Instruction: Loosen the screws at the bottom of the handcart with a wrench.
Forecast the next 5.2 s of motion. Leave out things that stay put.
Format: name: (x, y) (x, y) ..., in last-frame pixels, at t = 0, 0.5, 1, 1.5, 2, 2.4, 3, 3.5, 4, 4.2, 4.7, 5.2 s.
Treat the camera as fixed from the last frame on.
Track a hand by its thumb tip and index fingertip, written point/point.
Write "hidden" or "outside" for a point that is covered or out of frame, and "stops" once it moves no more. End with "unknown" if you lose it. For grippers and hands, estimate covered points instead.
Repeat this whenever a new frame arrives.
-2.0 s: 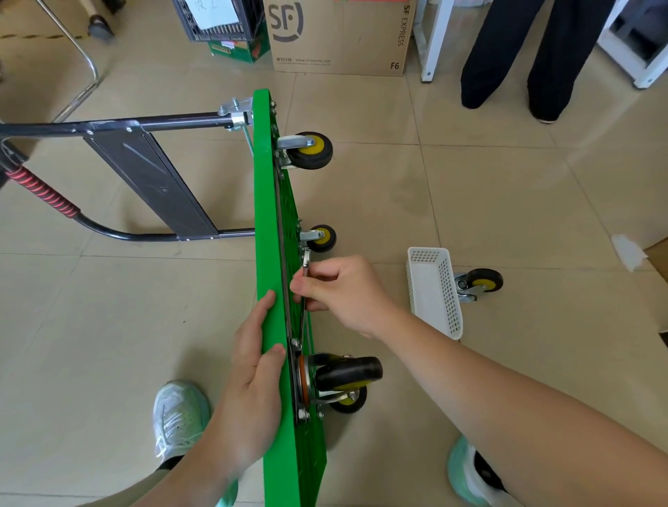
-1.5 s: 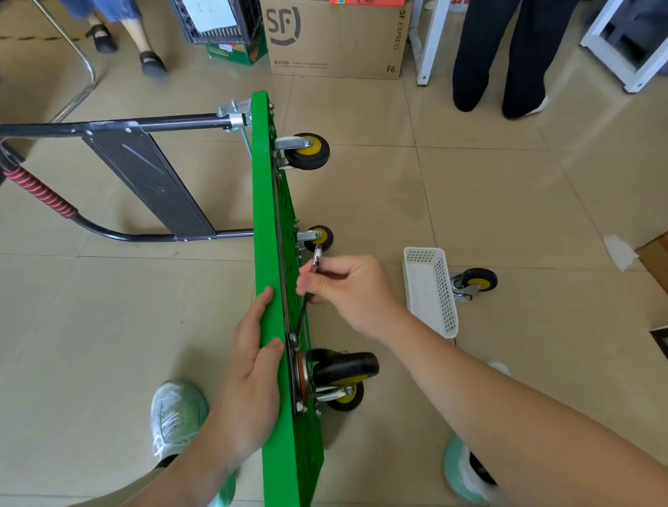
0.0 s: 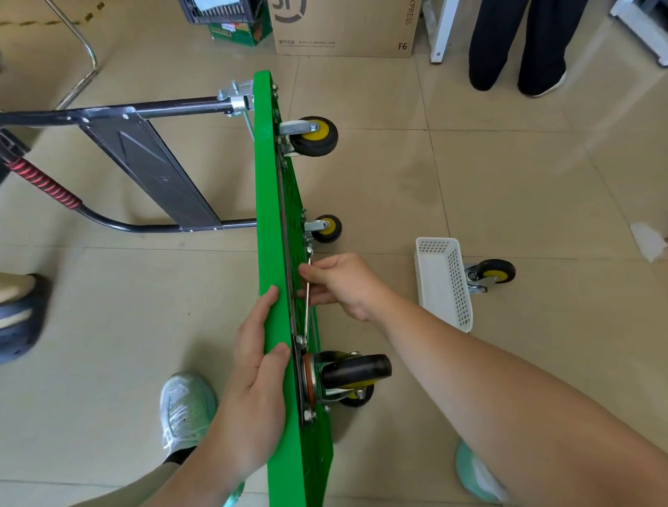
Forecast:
silver open-end wrench: (308, 296) (321, 286) (309, 300) (306, 296) (310, 294) (318, 297) (312, 297) (304, 298) (306, 300) (308, 293) (319, 286) (313, 296)
right hand: (298, 270)/(299, 274) (316, 258)/(313, 260) (300, 288)/(295, 275) (298, 286)/(293, 274) (305, 269)/(301, 267) (316, 272)/(318, 280) (306, 284)/(300, 272) (296, 291)/(292, 276) (297, 290)/(293, 277) (299, 273)/(293, 266) (312, 263)/(311, 268) (305, 283)/(303, 270)

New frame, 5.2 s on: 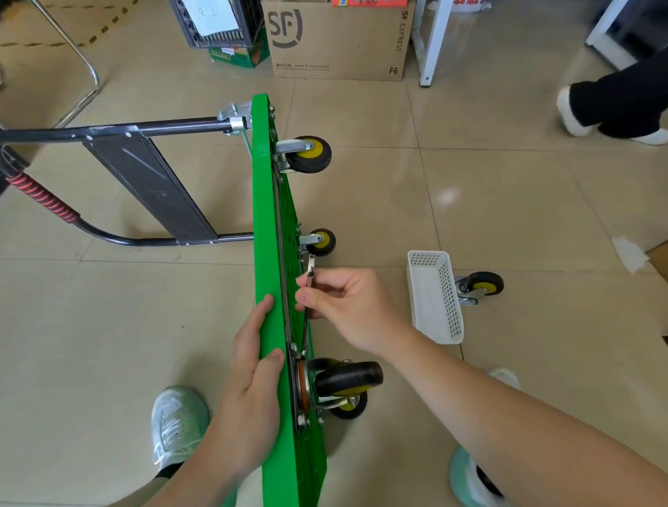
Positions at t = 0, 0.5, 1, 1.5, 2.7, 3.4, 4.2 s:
right hand: (299, 293)/(297, 280) (290, 299)/(282, 285) (299, 285)/(294, 281) (306, 278)/(302, 272) (306, 283)/(305, 291) (291, 300)/(287, 283) (295, 289)/(294, 296)

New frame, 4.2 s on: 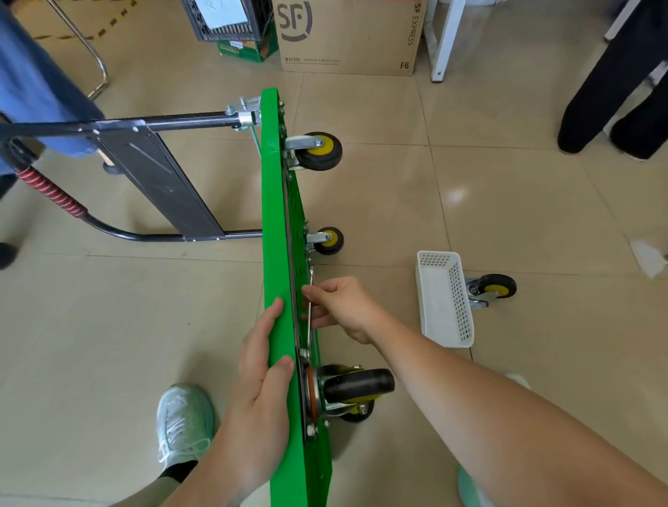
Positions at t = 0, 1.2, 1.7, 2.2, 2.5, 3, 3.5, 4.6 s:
silver open-end wrench: (309, 312) (308, 313) (306, 308) (316, 334) (325, 295) (313, 307) (333, 295) (327, 297)
right hand: (303, 290)/(302, 297) (301, 308)/(293, 291) (299, 288)/(295, 294) (307, 340)/(298, 324) (320, 274)/(316, 263) (307, 284)/(302, 284) (332, 277)/(329, 264) (323, 278)/(320, 269)

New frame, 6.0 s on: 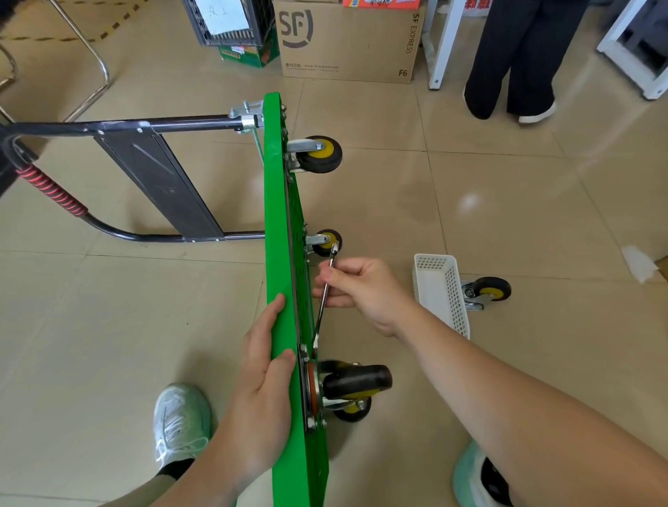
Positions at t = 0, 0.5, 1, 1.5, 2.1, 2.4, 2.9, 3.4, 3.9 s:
silver open-end wrench: (325, 296) (307, 304) (335, 315) (316, 292) (311, 303) (328, 314) (319, 296) (308, 305) (312, 323)
right hand: (321, 273)/(316, 269) (301, 283)/(296, 285) (333, 303)/(330, 287) (314, 267)/(309, 266) (307, 292)/(301, 282) (328, 309)/(326, 289) (314, 272)/(310, 272) (302, 282)/(297, 285) (303, 329)/(297, 310)

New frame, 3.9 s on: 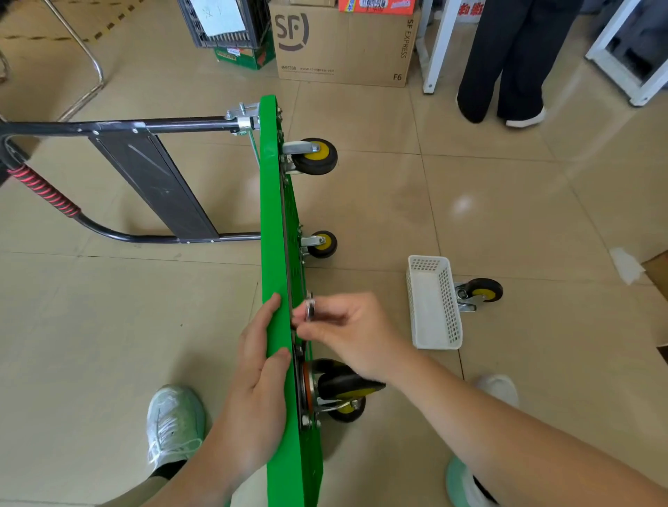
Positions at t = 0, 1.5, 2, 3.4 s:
silver open-end wrench: (308, 322) (335, 310) (311, 300) (354, 297)
right hand: (299, 328)/(293, 309) (337, 297)/(332, 284) (309, 272)/(305, 274) (353, 282)/(352, 265)

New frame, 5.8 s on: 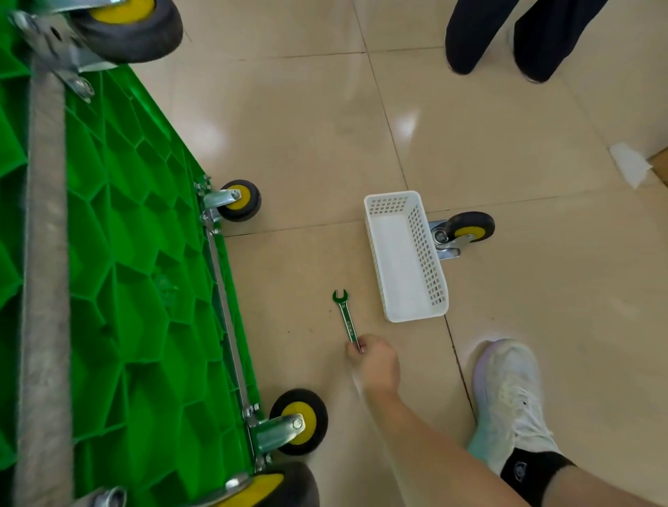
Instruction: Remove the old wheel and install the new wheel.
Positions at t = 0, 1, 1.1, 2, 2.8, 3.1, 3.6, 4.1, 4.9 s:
white plastic basket: (405, 256) hidden hidden (426, 390) stops
small silver nut: (111, 499) (111, 499) (111, 499) (96, 486) (81, 479) (75, 490) (79, 488) stops

